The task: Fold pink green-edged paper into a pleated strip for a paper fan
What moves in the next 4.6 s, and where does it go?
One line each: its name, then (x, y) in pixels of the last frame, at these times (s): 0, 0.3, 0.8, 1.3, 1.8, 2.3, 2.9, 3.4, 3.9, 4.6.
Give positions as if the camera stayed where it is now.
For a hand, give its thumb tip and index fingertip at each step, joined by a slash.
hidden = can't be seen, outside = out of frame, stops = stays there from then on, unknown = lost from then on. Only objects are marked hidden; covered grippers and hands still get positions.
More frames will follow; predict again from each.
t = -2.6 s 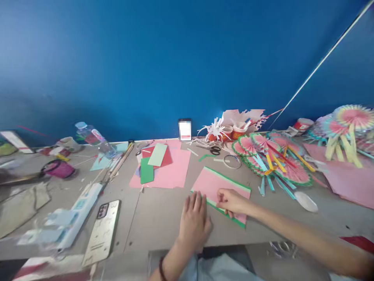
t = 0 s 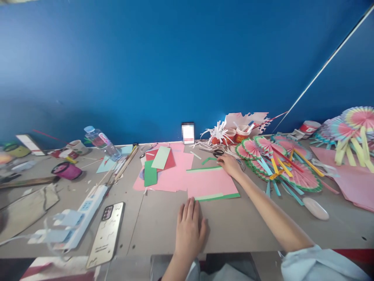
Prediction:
light green paper strip: (221, 159) (220, 158) (233, 193) (229, 195) (230, 195) (231, 195) (232, 194) (237, 192) stops
left hand: (201, 218)/(200, 202) (201, 218)/(199, 202) (210, 216)/(213, 202) (223, 212)/(223, 197) (225, 213)/(224, 196) (226, 213)/(225, 196) (225, 208)/(226, 199) (240, 208)/(240, 198) (241, 211)/(240, 200) (243, 212)/(240, 197)
right hand: (219, 162)/(216, 162) (217, 159)/(216, 159) (223, 192)/(222, 193) (225, 194)/(225, 191) (226, 194)/(225, 191) (228, 192)/(230, 191) (236, 192)/(238, 191) (238, 191)/(237, 191) (240, 191)/(240, 191) (241, 193)/(239, 193)

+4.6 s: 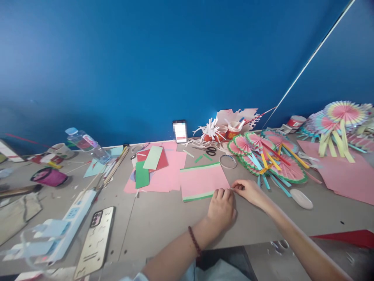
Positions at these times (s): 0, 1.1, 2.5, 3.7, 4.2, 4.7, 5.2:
light green paper strip: (231, 189) (216, 166) (220, 165) (199, 153) (198, 159) stops
thin roll of tape: (228, 162) (228, 162) (226, 160) (202, 148) (200, 153) stops
left hand: (236, 208)/(232, 193) (227, 203)/(230, 198) (223, 195)/(225, 193) (197, 155)/(198, 156) (196, 165)/(199, 165) (198, 166)/(200, 165) (199, 165)/(202, 165)
right hand: (233, 189)/(232, 189) (222, 170)/(220, 170) (229, 166)/(226, 167) (204, 157)/(204, 156) (201, 165)/(200, 163) stops

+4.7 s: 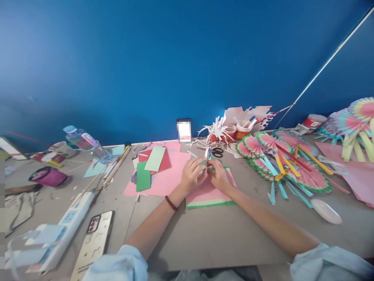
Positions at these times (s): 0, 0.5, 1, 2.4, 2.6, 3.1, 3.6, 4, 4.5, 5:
light green paper strip: (204, 163) (206, 163) (209, 164) (194, 155) (194, 157) (191, 150) (190, 151) (192, 151) (194, 152) (195, 154)
thin roll of tape: (207, 155) (206, 155) (207, 154) (209, 151) (207, 153) (204, 157) (201, 159) (206, 164) (207, 167) (208, 169)
left hand: (204, 169)/(207, 169) (206, 168)/(208, 168) (207, 171)/(210, 170) (194, 153)/(190, 154) (190, 149)/(187, 152) (188, 147)/(185, 149) (186, 144)/(183, 147) (187, 145)/(186, 148) (194, 150)/(193, 152) (195, 153)/(196, 154)
right hand: (209, 168)/(206, 167) (208, 167)/(205, 165) (209, 167)/(207, 164) (208, 142)/(209, 140) (200, 138)/(203, 139) (199, 146)/(199, 146) (197, 150)/(199, 149) (196, 150)/(197, 149) (194, 152)/(196, 153) (195, 152)/(197, 155)

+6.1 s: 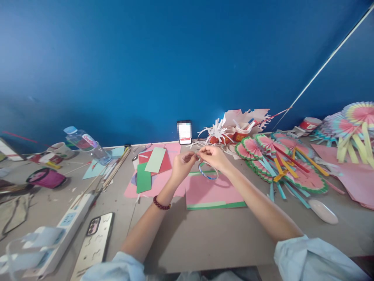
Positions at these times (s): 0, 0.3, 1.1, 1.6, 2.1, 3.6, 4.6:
thin roll of tape: (209, 170) (209, 169) (207, 168) (207, 171) (206, 170) (203, 166) (199, 163)
left hand: (197, 156)/(199, 157) (197, 157)/(200, 157) (193, 150)/(194, 156) (190, 148)/(190, 155) (190, 148)/(189, 155) (192, 149)/(189, 154) (193, 151)/(191, 154)

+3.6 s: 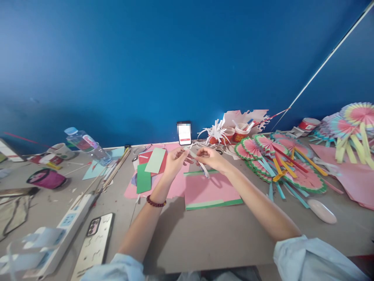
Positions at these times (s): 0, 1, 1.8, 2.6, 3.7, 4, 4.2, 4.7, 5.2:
thin roll of tape: (203, 166) (199, 163) (201, 163) (205, 159) (209, 156) (207, 156) (204, 157) stops
left hand: (191, 149)/(189, 155) (192, 151)/(191, 154) (194, 157)/(193, 158) (195, 156)/(197, 157) (195, 152)/(193, 153) (196, 152)/(194, 153) (197, 155)/(193, 151) (196, 154)/(195, 154) (193, 153)/(191, 153)
right hand: (193, 158)/(198, 156) (192, 159)/(196, 153) (198, 159)/(194, 154) (199, 155)/(196, 152) (205, 150)/(201, 147) (203, 158)/(199, 156) (203, 162)/(200, 161) (196, 155)/(195, 156) (200, 151)/(201, 152)

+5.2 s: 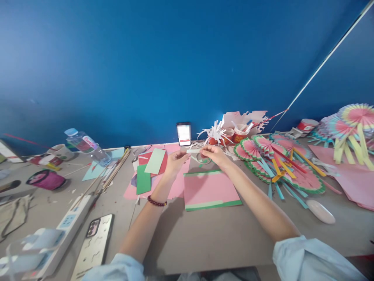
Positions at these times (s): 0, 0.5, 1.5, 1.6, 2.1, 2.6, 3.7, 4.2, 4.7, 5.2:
light green paper strip: (194, 152) (194, 153) (194, 155) (194, 155) (199, 157) (198, 156) (193, 147) (200, 152) (202, 156) (208, 155)
left hand: (192, 154)/(190, 154) (190, 153)/(189, 156) (193, 157)/(197, 158) (193, 158)/(197, 159) (193, 156)/(195, 156) (195, 157)/(197, 158) (189, 152)/(189, 155) (195, 154)/(195, 158) (199, 158)/(202, 159) (216, 183)/(217, 181)
right hand: (200, 151)/(200, 153) (200, 151)/(200, 151) (197, 154)/(194, 156) (197, 154)/(194, 157) (201, 149)/(199, 151) (198, 152)/(197, 154) (219, 137)/(216, 138) (217, 136)/(214, 136) (204, 156)/(205, 163) (211, 154)/(213, 158)

